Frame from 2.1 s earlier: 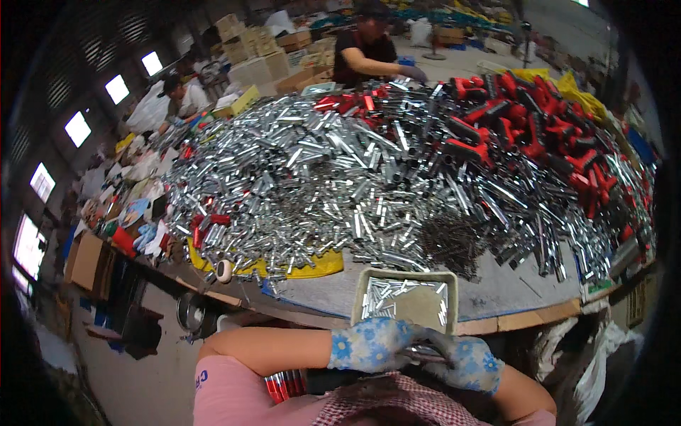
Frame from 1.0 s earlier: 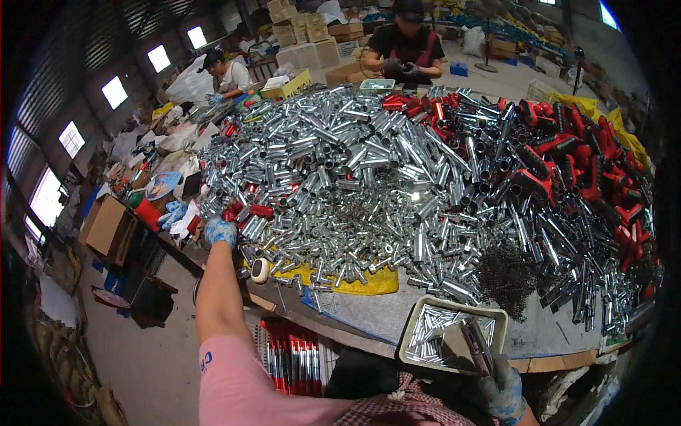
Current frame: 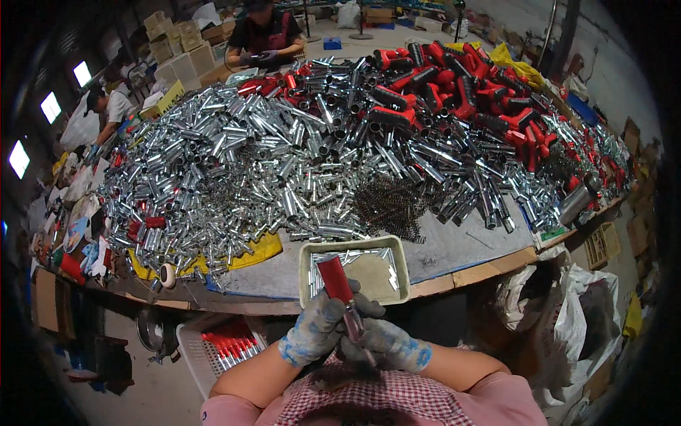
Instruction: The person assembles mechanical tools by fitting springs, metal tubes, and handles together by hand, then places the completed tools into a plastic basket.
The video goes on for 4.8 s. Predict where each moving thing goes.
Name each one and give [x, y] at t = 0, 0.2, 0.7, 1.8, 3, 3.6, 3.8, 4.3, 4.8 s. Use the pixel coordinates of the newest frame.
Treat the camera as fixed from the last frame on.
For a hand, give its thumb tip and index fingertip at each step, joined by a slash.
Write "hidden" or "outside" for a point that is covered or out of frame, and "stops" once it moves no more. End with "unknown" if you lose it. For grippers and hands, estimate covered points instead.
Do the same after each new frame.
long chrome barrel tube: [354, 328] [335, 325] [351, 304] [346, 347] hidden hidden hidden hidden hidden
red metal sleeve: [334, 280] [307, 284] [312, 273] [357, 296] [338, 300] [342, 300] [336, 303] [334, 312] [322, 297]
dark coil spring: hidden hidden hidden hidden hidden hidden [439, 197] [391, 234] [334, 274]
left hand: [337, 304]/[355, 286] [329, 308]/[346, 298] [330, 287]/[323, 268] [365, 316]/[364, 309] [350, 319]/[329, 303] [351, 318]/[333, 298] [345, 319]/[329, 300] [355, 328]/[340, 309] [342, 312]/[329, 301]
right hand: [355, 337]/[335, 329] [346, 346]/[329, 335] [352, 320]/[348, 299] [438, 207]/[433, 192] [423, 213]/[424, 190] [437, 210]/[436, 211] [434, 213]/[435, 210] [364, 310]/[340, 295] [361, 145]/[362, 126]

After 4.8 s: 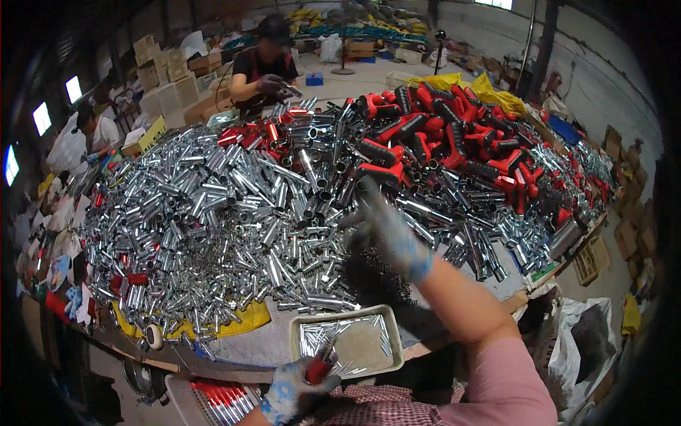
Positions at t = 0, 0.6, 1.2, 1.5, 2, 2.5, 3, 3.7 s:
long chrome barrel tube: hidden hidden hidden hidden outside [324, 402] [331, 414] outside
red metal sleeve: [319, 367] [333, 370] [363, 403] [352, 396] outside [363, 401] [362, 411] [347, 425]
dark coil spring: [330, 345] [354, 350] [377, 378] [386, 388] hidden hidden hidden hidden
red and black pistol-grip handle: [381, 173] [415, 226] [422, 391] [451, 371] [439, 393] [431, 375] [416, 380] [403, 389]
left hand: [341, 382]/[326, 369] [346, 385]/[329, 372] [349, 413]/[344, 397] [341, 411]/[336, 393] outside [322, 403]/[329, 381] outside/[335, 418] outside
right hand: [357, 216]/[357, 191] [425, 237]/[415, 214] [423, 405]/[406, 379] [441, 396]/[430, 366] [426, 422]/outside [409, 404]/[391, 390] [409, 401]/[386, 401] [396, 418]/[371, 416]

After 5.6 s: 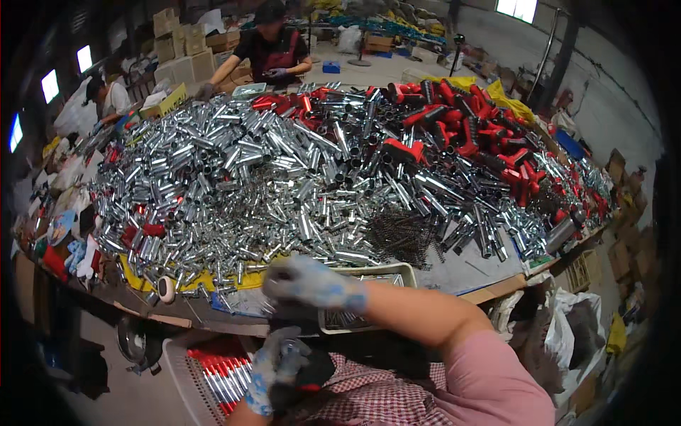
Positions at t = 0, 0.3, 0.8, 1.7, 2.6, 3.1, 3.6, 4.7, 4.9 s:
long chrome barrel tube: [287, 351] [330, 344] [361, 336] [367, 331] [361, 327] [371, 327] [363, 338] [373, 363] [373, 364]
red and black pistol-grip handle: [310, 378] hidden hidden hidden hidden [350, 378] hidden hidden hidden
small metal nozzle insert: hidden [343, 332] [368, 327] [371, 324] [366, 319] [380, 318] [378, 327] hidden hidden
left hand: [295, 348]/[296, 337] [346, 349]/[345, 325] [371, 338]/[369, 335] [375, 329]/[371, 329] [369, 327]/[365, 320] [378, 338]/[382, 323] [373, 347]/[372, 329] [383, 377]/[378, 356] [385, 379]/[380, 357]
right hand: [264, 286]/[266, 280] [354, 340]/[342, 330] [497, 253]/[512, 235] [517, 244]/[523, 230] [517, 242]/[522, 231] [497, 196]/[503, 188] [348, 227]/[338, 218] [397, 371]/[384, 323] [403, 364]/[393, 323]

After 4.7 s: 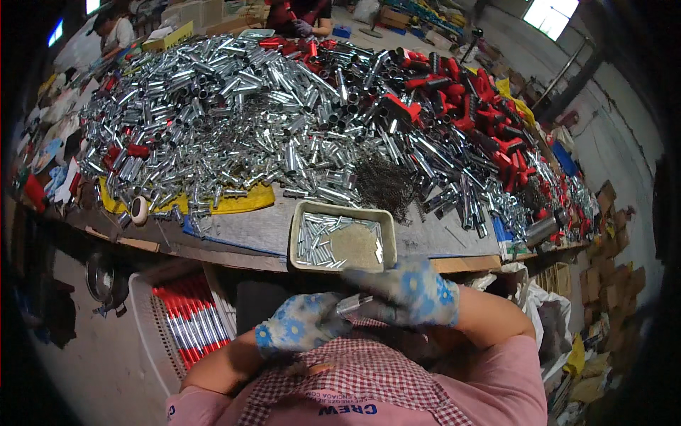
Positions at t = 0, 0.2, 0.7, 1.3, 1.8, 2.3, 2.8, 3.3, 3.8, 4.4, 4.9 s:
long chrome barrel tube: [336, 311] [336, 312] [349, 325] [325, 300] hidden hidden hidden hidden hidden [227, 318] [225, 337]
red metal sleeve: hidden hidden hidden [345, 304] hidden hidden hidden hidden hidden [260, 312] [219, 318]
red and black pistol-grip handle: hidden hidden [269, 331] [376, 311] [363, 324] [359, 321] [360, 318] [361, 316] [362, 313] [309, 308] [209, 294]
short chrome end sleeve: [354, 304] [356, 304] [371, 323] hidden hidden hidden hidden hidden hidden [200, 322] [231, 354]
left hand: [346, 327]/[342, 305] [348, 330]/[344, 306] [350, 339]/[348, 318] [333, 305]/[330, 305] [342, 310]/[344, 304] [336, 313]/[342, 301] [325, 286]/[331, 270] [333, 286]/[336, 276] [329, 299]/[329, 288] [195, 323]/[205, 316] [240, 364]/[238, 363]
right hand: [363, 316]/[352, 258] [369, 308]/[362, 261] [369, 301]/[359, 268] [370, 316]/[359, 309] [366, 295]/[355, 300] [359, 289]/[344, 294] [342, 270]/[330, 266] [333, 284]/[324, 275] [346, 313]/[333, 299] [303, 299]/[284, 302] [269, 336]/[259, 327]

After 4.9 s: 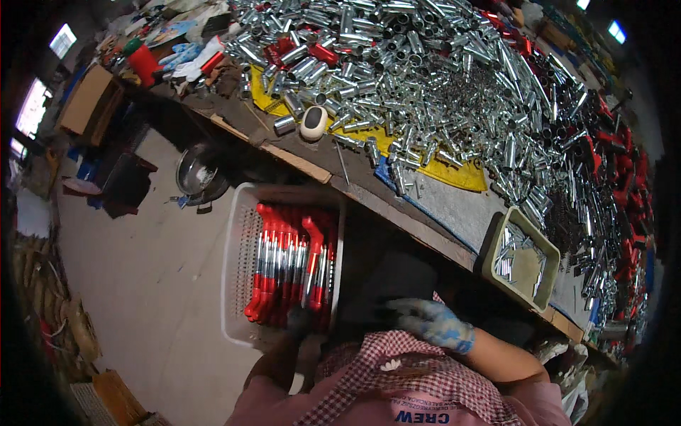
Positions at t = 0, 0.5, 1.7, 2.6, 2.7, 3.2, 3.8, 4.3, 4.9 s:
long chrome barrel tube: hidden hidden hidden [591, 235] [571, 283] [539, 317] [541, 323] [594, 294] [553, 293]
short chrome end sleeve: hidden hidden hidden [512, 229] [525, 243] [542, 279] [536, 319] [608, 267] [548, 267]
left hand: [310, 312]/[306, 311] [286, 320]/[288, 320] [526, 224]/[518, 201] [523, 240]/[513, 224] [532, 241]/[517, 222] [551, 273]/[537, 252] [529, 336]/[522, 326] [534, 293]/[530, 282] [421, 101]/[415, 78]
right hand: [401, 323]/[391, 306] [444, 332]/[442, 319] [572, 177]/[567, 166] [606, 223]/[596, 217] [589, 265]/[569, 261] [546, 316]/[525, 321] [537, 338]/[561, 291] [599, 289]/[593, 282] [555, 305]/[552, 288]

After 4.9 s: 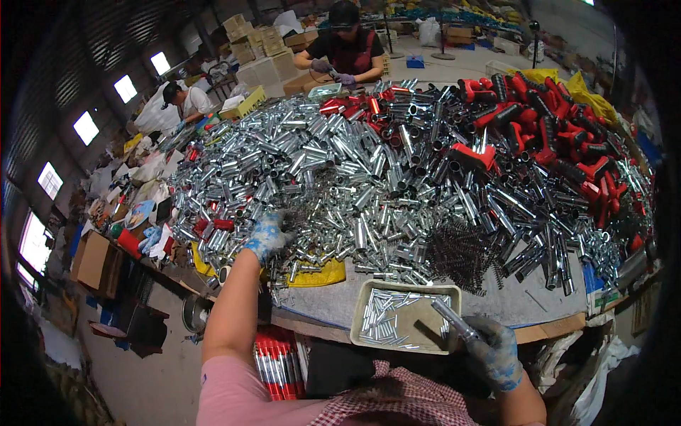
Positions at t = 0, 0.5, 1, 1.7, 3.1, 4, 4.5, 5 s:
long chrome barrel tube: [463, 329] [441, 335] [431, 342] [426, 342] [391, 230] [400, 204] [376, 212] [384, 208]
short chrome end sleeve: [443, 310] [417, 314] [406, 321] [402, 322] [389, 202] [393, 179] [367, 190] [382, 182]
tangle of small springs: hidden hidden hidden hidden [355, 237] [340, 221] [352, 228] [341, 210]
left hand: [289, 231]/[283, 214] [280, 231]/[285, 211] [281, 243]/[280, 236] [303, 251]/[305, 245] [352, 234]/[345, 223] [332, 241]/[332, 235] [348, 243]/[341, 237] [334, 209]/[333, 208]
right hand: [468, 341]/[464, 323] [442, 347]/[444, 327] [432, 352]/[434, 332] [429, 353]/[430, 334] [370, 237]/[378, 232] [385, 212]/[390, 209] [362, 224]/[365, 218] [365, 221]/[364, 211]

